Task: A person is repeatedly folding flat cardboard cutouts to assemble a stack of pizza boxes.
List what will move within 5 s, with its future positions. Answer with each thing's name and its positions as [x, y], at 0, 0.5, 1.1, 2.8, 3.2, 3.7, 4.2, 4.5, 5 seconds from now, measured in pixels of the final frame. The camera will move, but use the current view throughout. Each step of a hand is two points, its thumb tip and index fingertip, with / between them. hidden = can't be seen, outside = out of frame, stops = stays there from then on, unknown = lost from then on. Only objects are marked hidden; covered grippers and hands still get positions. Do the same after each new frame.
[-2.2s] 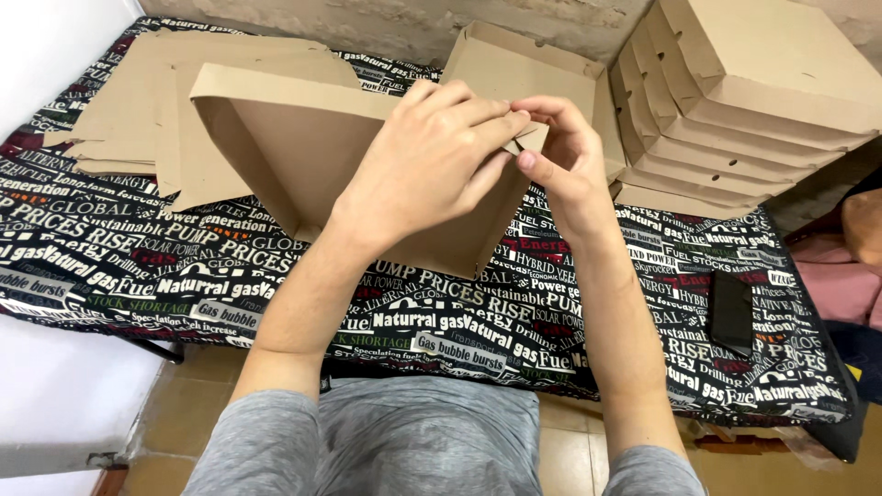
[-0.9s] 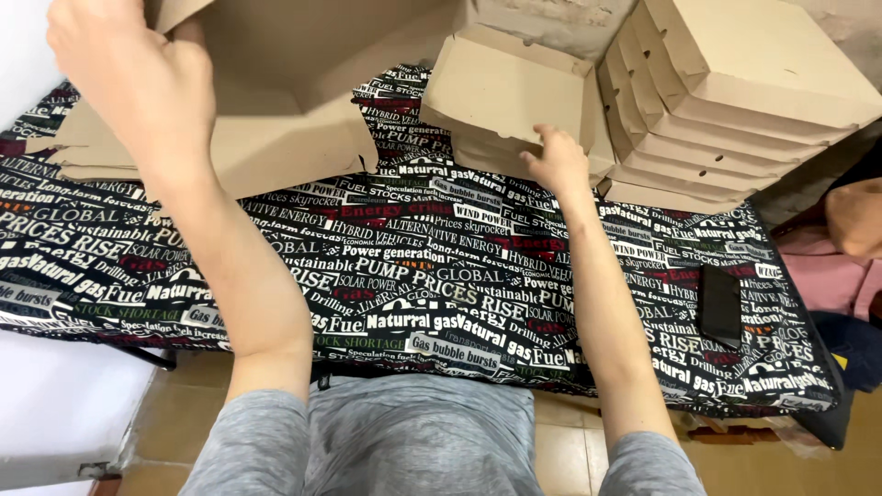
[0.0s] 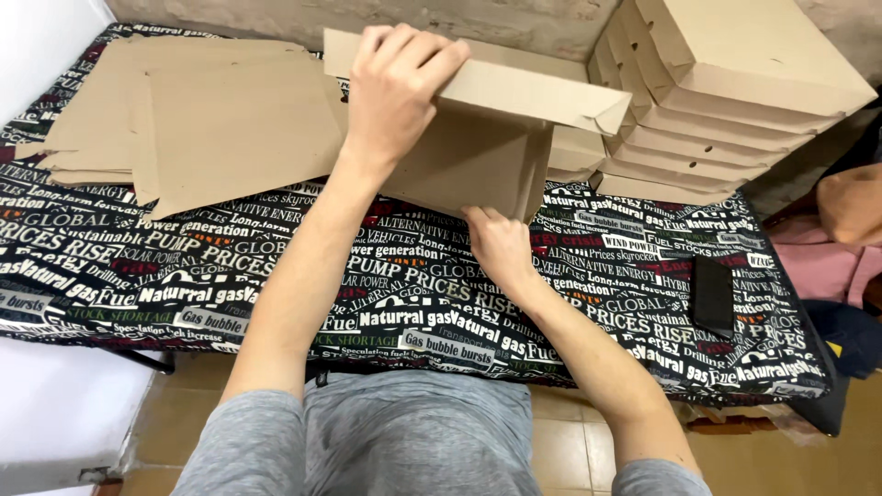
cardboard pizza box lid: [462, 110] [464, 102] [475, 106] [540, 83] [533, 78] [509, 120] [518, 115] [487, 105] [480, 110]
folded cardboard pizza box tray: [462, 163] [463, 161] [488, 173] hidden hidden hidden hidden hidden hidden
left hand: [410, 64]/[454, 54] [413, 82]/[453, 66] [467, 180]/[461, 106] [398, 23]/[384, 5] [446, 129]/[422, 109] [449, 135]/[436, 102] [470, 140]/[433, 115] [413, 100]/[414, 76] [350, 35]/[368, 45]
right hand: [476, 217]/[465, 209] [475, 212]/[468, 205] [491, 207]/[480, 183] [559, 157]/[588, 139] [516, 175]/[540, 156] [501, 178]/[472, 186] [486, 197]/[480, 206] [487, 191]/[503, 183] [550, 177]/[542, 154]

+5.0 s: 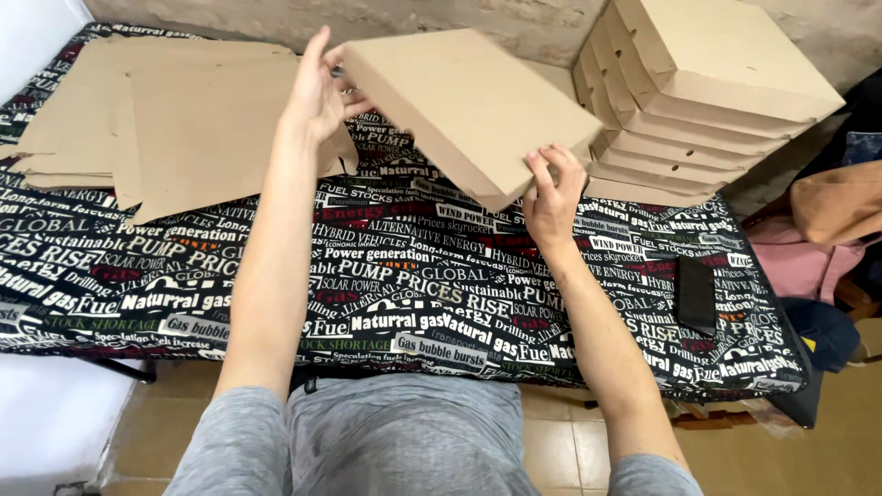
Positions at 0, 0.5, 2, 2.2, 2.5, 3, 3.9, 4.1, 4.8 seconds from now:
cardboard pizza box lid: [469, 110] [519, 102] [507, 65] stops
cardboard pizza box cutout: [227, 131] [227, 131] hidden [298, 150] [324, 170] [341, 175] [329, 181] [279, 142] [374, 111]
left hand: [338, 34]/[357, 45] [464, 149]/[458, 122] unknown
right hand: [538, 177]/[530, 154] [494, 180]/[500, 149] [435, 175]/[451, 113] [482, 132]/[506, 43] [508, 111]/[493, 80] [524, 113]/[486, 96] [475, 146]/[502, 102] [478, 179]/[471, 149] [565, 77]/[565, 62]

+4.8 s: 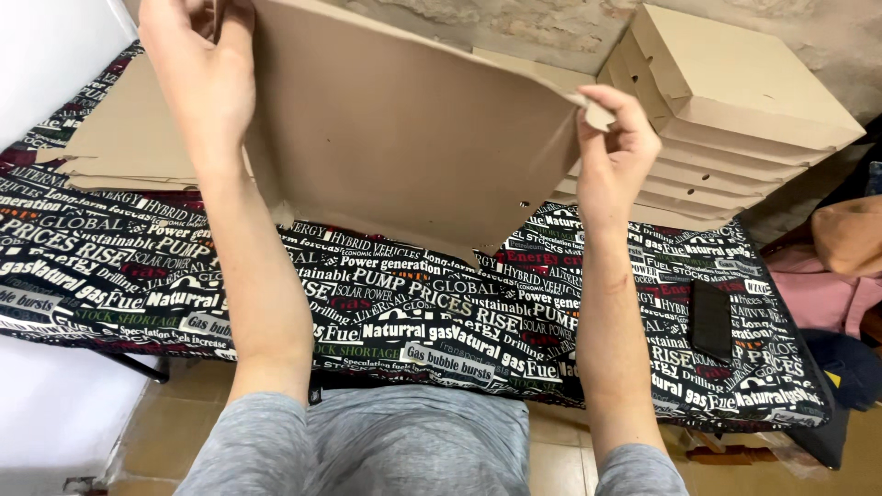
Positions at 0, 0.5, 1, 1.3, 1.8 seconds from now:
cardboard pizza box cutout: [400, 131] [400, 177] [372, 179] [364, 177] [354, 176]
left hand: [233, 2]/[217, 13] [350, 96]/[366, 30] [459, 139]/[469, 131] [464, 134]/[471, 129] [441, 123]/[460, 125]
right hand: [581, 103]/[582, 89] [550, 123]/[546, 110] [560, 142]/[525, 126] [534, 145]/[514, 122] [531, 144]/[500, 123]

